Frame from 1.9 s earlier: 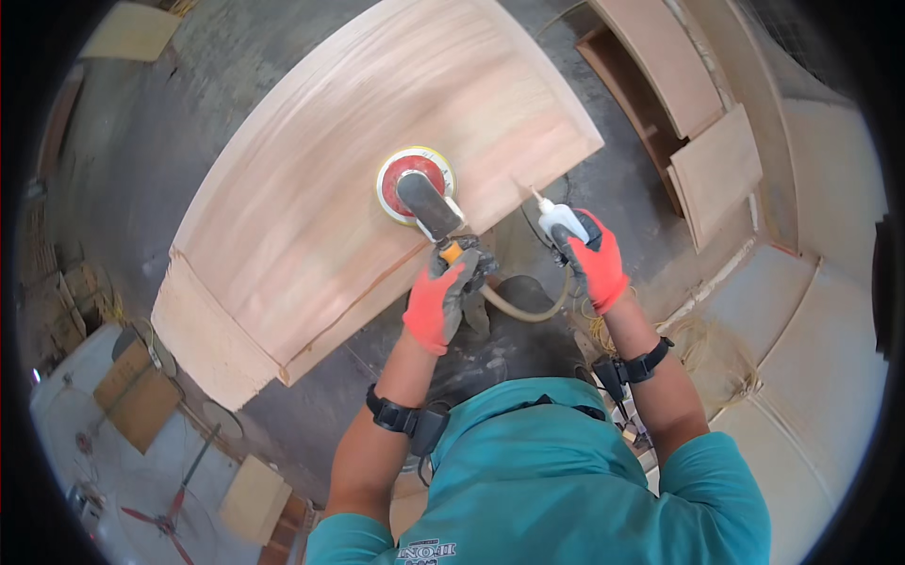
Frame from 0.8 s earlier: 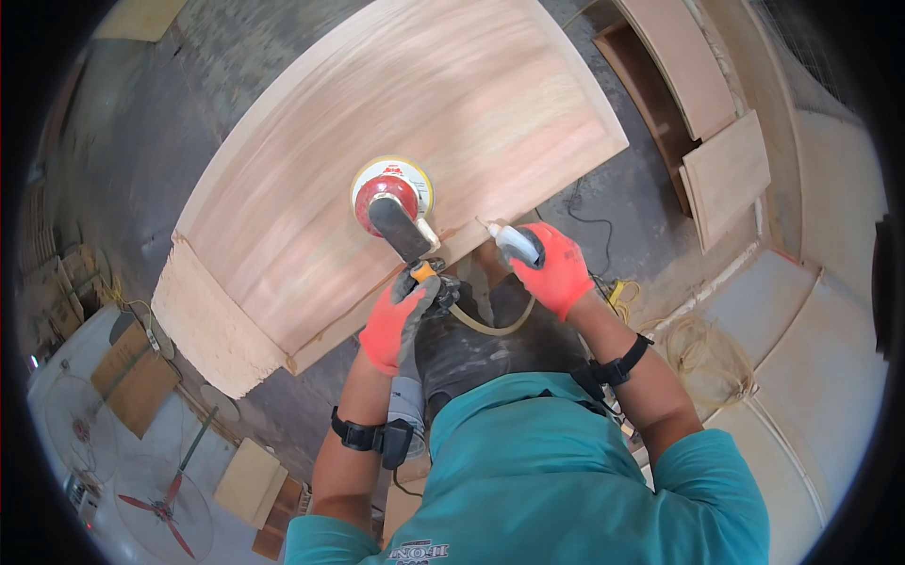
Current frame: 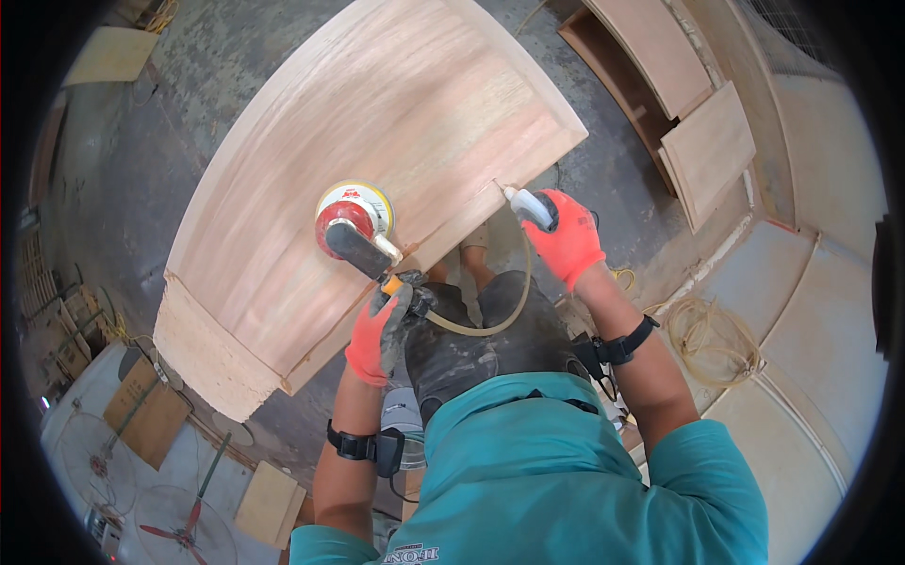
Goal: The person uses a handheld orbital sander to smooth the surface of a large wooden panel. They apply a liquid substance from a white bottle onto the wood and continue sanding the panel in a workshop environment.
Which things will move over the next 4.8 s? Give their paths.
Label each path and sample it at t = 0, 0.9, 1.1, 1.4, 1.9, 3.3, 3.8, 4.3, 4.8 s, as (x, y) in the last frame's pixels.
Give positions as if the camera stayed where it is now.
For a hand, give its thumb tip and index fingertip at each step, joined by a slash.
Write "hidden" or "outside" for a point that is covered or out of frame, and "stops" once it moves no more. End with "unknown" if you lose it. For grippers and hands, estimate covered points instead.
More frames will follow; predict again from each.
white squeeze bottle with nozzle: (530, 206) (459, 261) (477, 248) (499, 227) (538, 194) (604, 163) (587, 154) (602, 159) (593, 168)
left hand: (400, 286)/(414, 274) (395, 288)/(412, 280) (399, 288)/(415, 278) (401, 287)/(415, 277) (394, 288)/(411, 278) (395, 282)/(413, 271) (285, 287)/(290, 268) (275, 277)/(241, 254) (278, 270)/(243, 246)
right hand: (524, 221)/(535, 196) (461, 277)/(465, 254) (472, 264)/(480, 243) (495, 243)/(506, 220) (534, 209)/(547, 184) (599, 174)/(609, 161) (582, 165)/(593, 150) (594, 170)/(607, 154) (583, 177)/(602, 163)

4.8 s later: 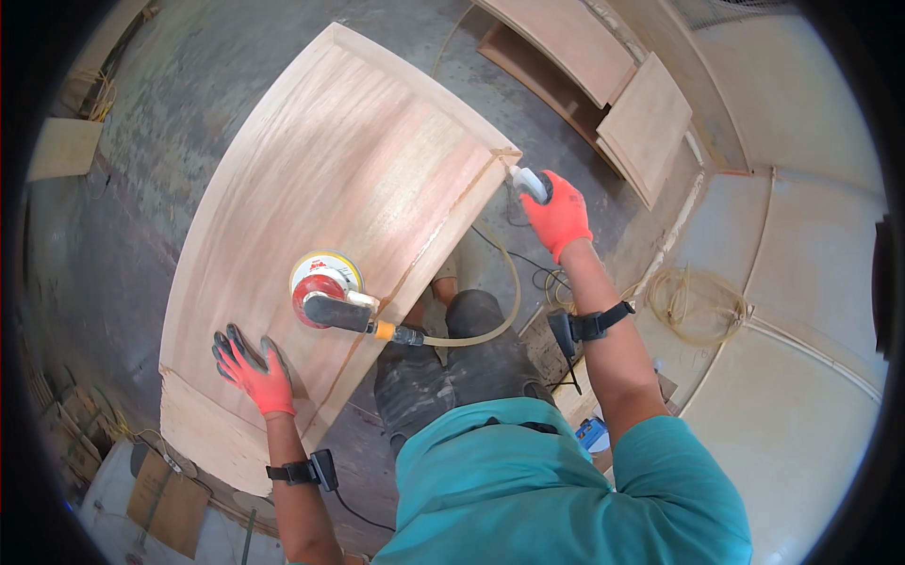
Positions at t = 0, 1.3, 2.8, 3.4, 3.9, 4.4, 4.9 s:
white squeeze bottle with nozzle: (530, 184) (515, 172) (426, 90) (386, 63) (377, 46) stops
right hand: (523, 195)/(538, 176) (517, 186)/(515, 164) (425, 102)/(433, 87) (384, 74)/(393, 58) (372, 57)/(383, 42) (371, 51)/(381, 39) (373, 60)/(382, 45)

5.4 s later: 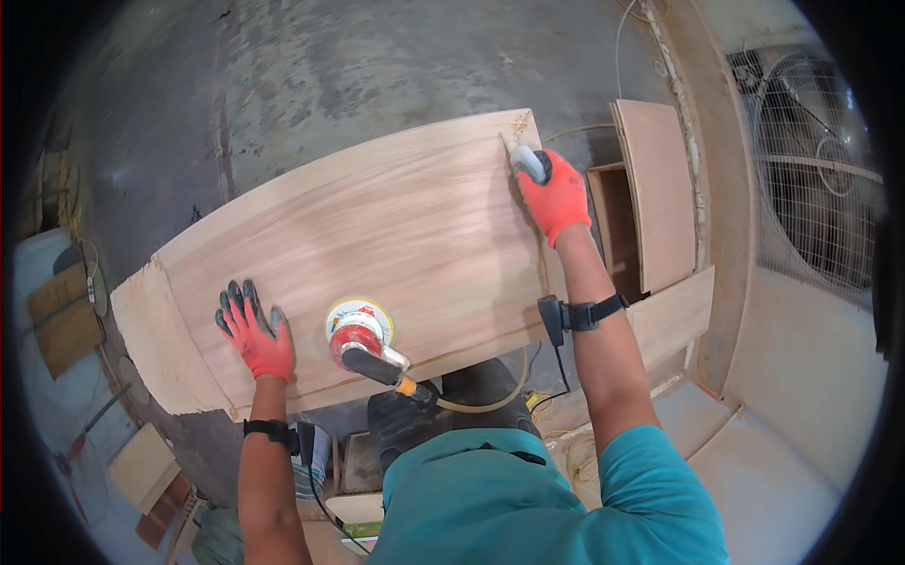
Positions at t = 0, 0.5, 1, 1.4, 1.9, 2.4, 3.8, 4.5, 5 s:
white squeeze bottle with nozzle: (529, 162) (529, 162) (487, 170) (453, 177) (420, 183) (385, 187) (270, 217) (218, 238) (197, 250)
left hand: (275, 318)/(245, 294) (278, 319)/(246, 295) (278, 319)/(247, 295) (282, 319)/(251, 293) (289, 316)/(256, 292) (293, 313)/(262, 287) (302, 306)/(280, 280) (315, 305)/(291, 277) (316, 305)/(294, 275)
right hand: (520, 175)/(531, 165) (520, 175)/(530, 169) (480, 185)/(494, 173) (447, 192)/(460, 176) (414, 200)/(428, 180) (380, 204)/(393, 184) (273, 232)/(276, 207) (224, 251)/(224, 229) (201, 263)/(199, 240)

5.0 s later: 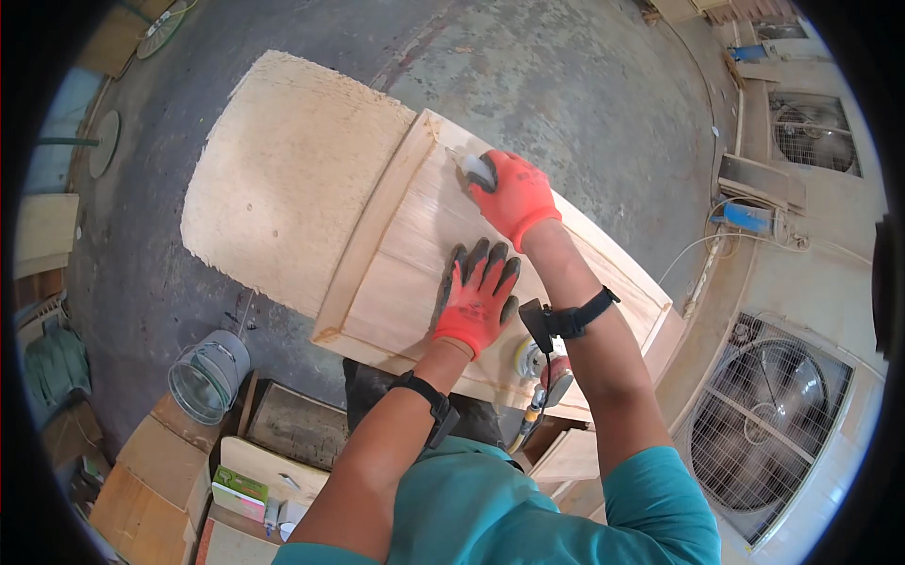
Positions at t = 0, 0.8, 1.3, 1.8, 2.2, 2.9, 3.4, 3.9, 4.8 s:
white squeeze bottle with nozzle: (478, 171) (531, 213) (538, 217) (548, 220) (554, 223) (571, 247) (552, 232) (552, 222) (576, 238)
right hand: (474, 186)/(486, 166) (522, 225)/(534, 212) (529, 227)/(542, 215) (537, 228)/(549, 219) (547, 233)/(557, 223) (563, 257)/(572, 245) (543, 245)/(554, 235) (544, 232)/(556, 224) (569, 247)/(578, 239)

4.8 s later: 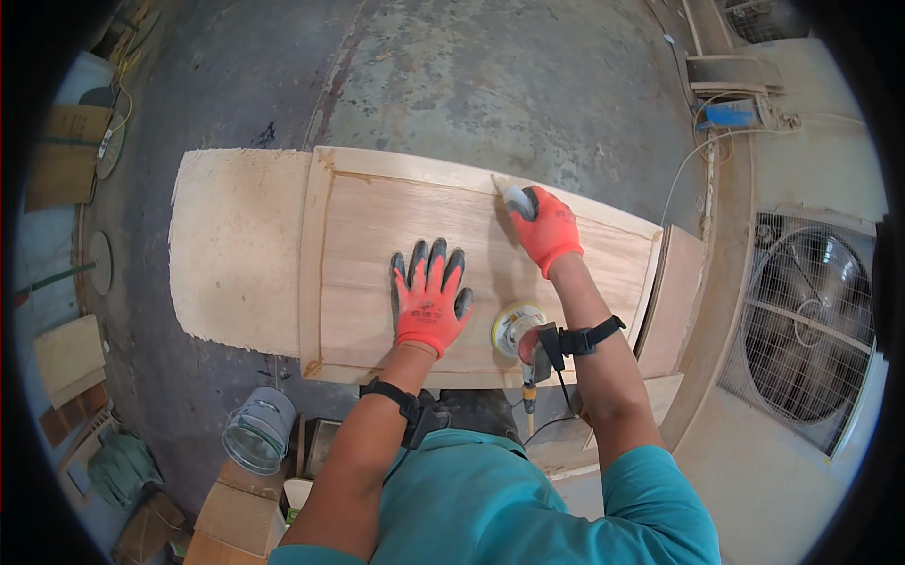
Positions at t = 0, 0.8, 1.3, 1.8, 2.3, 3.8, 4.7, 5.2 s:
white squeeze bottle with nozzle: (519, 202) (538, 223) (528, 217) (549, 217) (546, 223) (614, 247) (622, 244) (609, 277)
left hand: (466, 300)/(454, 267) (464, 296)/(455, 256) (461, 297)/(452, 258) (461, 298)/(453, 258) (460, 296)/(451, 257) (452, 297)/(445, 256) (446, 298)/(429, 262) (444, 296)/(429, 263)
right hand: (515, 213)/(523, 201) (532, 233)/(542, 219) (522, 230)/(533, 217) (540, 227)/(551, 218) (539, 233)/(549, 221) (608, 252)/(615, 248) (616, 248)/(622, 246) (602, 283)/(608, 276)

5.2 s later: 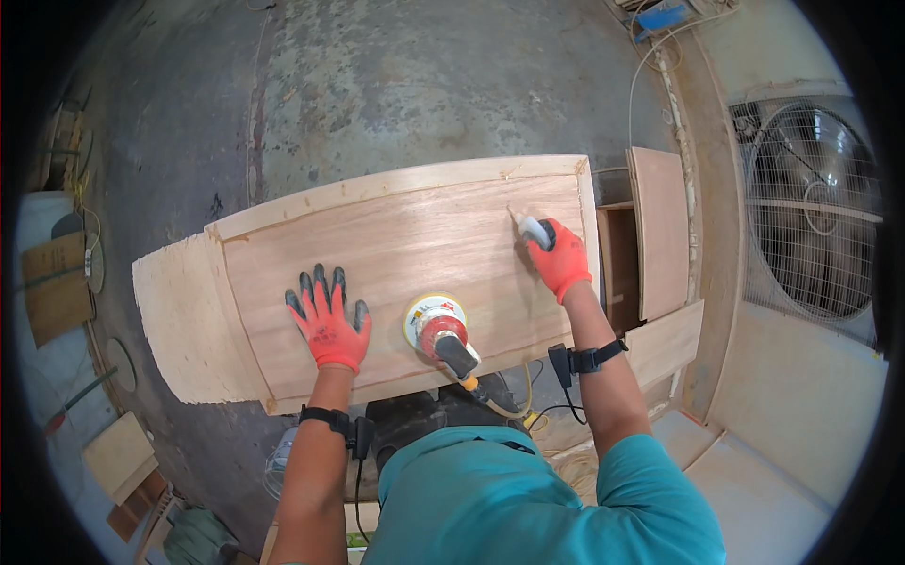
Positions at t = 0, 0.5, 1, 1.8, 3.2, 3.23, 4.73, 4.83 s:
white squeeze bottle with nozzle: (536, 232) (529, 231) (530, 217) (487, 225) (462, 278) (462, 277) (574, 192) (573, 191)
right hand: (528, 242)/(536, 231) (523, 242)/(533, 230) (521, 227)/(532, 217) (485, 239)/(493, 223) (461, 291)/(464, 271) (460, 290)/(464, 270) (571, 198)/(574, 197) (569, 198)/(573, 196)

